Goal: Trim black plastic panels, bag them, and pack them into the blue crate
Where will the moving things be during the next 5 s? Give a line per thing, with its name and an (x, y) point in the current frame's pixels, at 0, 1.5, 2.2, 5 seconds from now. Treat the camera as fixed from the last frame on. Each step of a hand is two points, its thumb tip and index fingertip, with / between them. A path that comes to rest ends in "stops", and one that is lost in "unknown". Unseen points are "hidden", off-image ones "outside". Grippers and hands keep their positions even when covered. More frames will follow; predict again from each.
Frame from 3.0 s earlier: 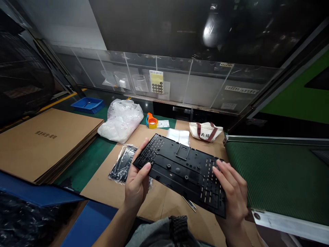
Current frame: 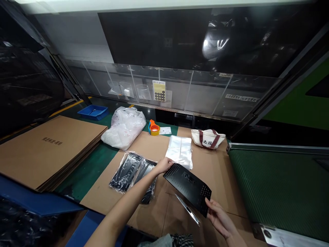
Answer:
black perforated plastic panel: (188, 187) (196, 195) (187, 184) hidden
clear plastic bag: (178, 154) (175, 175) (183, 190) hidden
left hand: (175, 162)/(173, 163) (188, 177)/(197, 169) (197, 202)/(195, 201) unknown
right hand: (205, 199)/(205, 203) (199, 214)/(201, 214) (191, 208)/(190, 200) (300, 175)/(308, 173)

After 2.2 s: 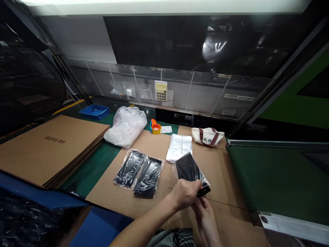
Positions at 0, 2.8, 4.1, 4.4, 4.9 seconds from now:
black perforated plastic panel: (191, 174) hidden (129, 167) stops
black perforated plastic panel: hidden (290, 143) (173, 192) (172, 191) (172, 186)
clear plastic bag: (191, 173) hidden (129, 167) stops
silver utility knife: (190, 201) (190, 201) (197, 172) (188, 160) (188, 164)
right hand: (195, 195)/(194, 189) (291, 165)/(299, 162) (209, 179)/(197, 166) (200, 165)/(190, 154) (203, 169)/(191, 156)

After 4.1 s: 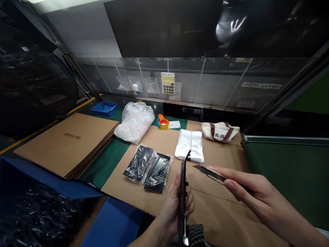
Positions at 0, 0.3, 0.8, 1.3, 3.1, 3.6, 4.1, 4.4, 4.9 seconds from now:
black perforated plastic panel: (184, 196) (183, 194) (183, 189) (186, 191) (177, 161) (201, 169) (204, 171) stops
silver utility knife: (211, 174) (201, 162) (203, 169) (208, 161) hidden (201, 196) stops
left hand: (179, 173)/(183, 188) (179, 171)/(182, 187) (179, 169)/(184, 183) (181, 169)/(187, 184) (165, 166)/(163, 161) (167, 172)/(169, 162) (161, 165)/(166, 160) (159, 163)/(166, 160) (162, 160)/(167, 162)
right hand: (229, 187)/(213, 169) (217, 169)/(204, 155) (221, 175)/(205, 158) (225, 170)/(210, 154) unknown

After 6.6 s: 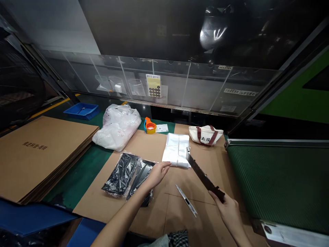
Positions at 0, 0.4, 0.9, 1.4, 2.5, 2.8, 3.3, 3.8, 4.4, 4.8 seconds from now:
black perforated plastic panel: (205, 178) (210, 178) (201, 173) (193, 171) (184, 171) (185, 170) (184, 188) (193, 186) (192, 184) (189, 181)
clear plastic bag: (177, 150) (177, 150) (177, 150) (177, 150) (178, 146) (178, 147) (179, 151) (174, 155) (168, 166) (166, 167)
left hand: (168, 167)/(172, 164) (170, 162)/(174, 159) (172, 161)/(171, 159) (174, 160)/(173, 158) (173, 153)/(171, 153) (173, 148)/(173, 149) (174, 158)/(173, 161) (168, 164)/(171, 162) (175, 173)/(178, 164) (172, 174)/(177, 165)
right hand: (212, 193)/(211, 189) (214, 190)/(214, 193) (205, 186)/(204, 190) (196, 184)/(196, 190) (189, 185)/(186, 187) (189, 184)/(188, 189) (204, 196)/(199, 194) (202, 204)/(202, 200) (193, 206)/(196, 206) (192, 201)/(193, 200)

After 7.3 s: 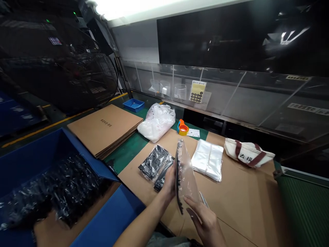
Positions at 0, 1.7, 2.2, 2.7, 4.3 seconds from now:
black perforated plastic panel: (182, 177) hidden hidden (153, 159) (153, 159)
black perforated plastic panel: hidden hidden hidden outside (245, 203)
clear plastic bag: (186, 176) hidden hidden (153, 159) (153, 159)

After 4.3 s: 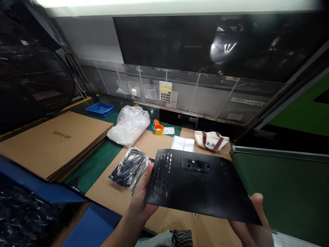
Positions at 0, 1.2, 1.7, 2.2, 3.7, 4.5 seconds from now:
black perforated plastic panel: (200, 184) (206, 188) (202, 187) (191, 178) (203, 174) (197, 171)
right hand: (254, 192)/(229, 186) (245, 182)/(231, 165) (237, 179)/(230, 164) (213, 195)/(232, 171) (206, 188)/(205, 194) (201, 185)/(202, 194)

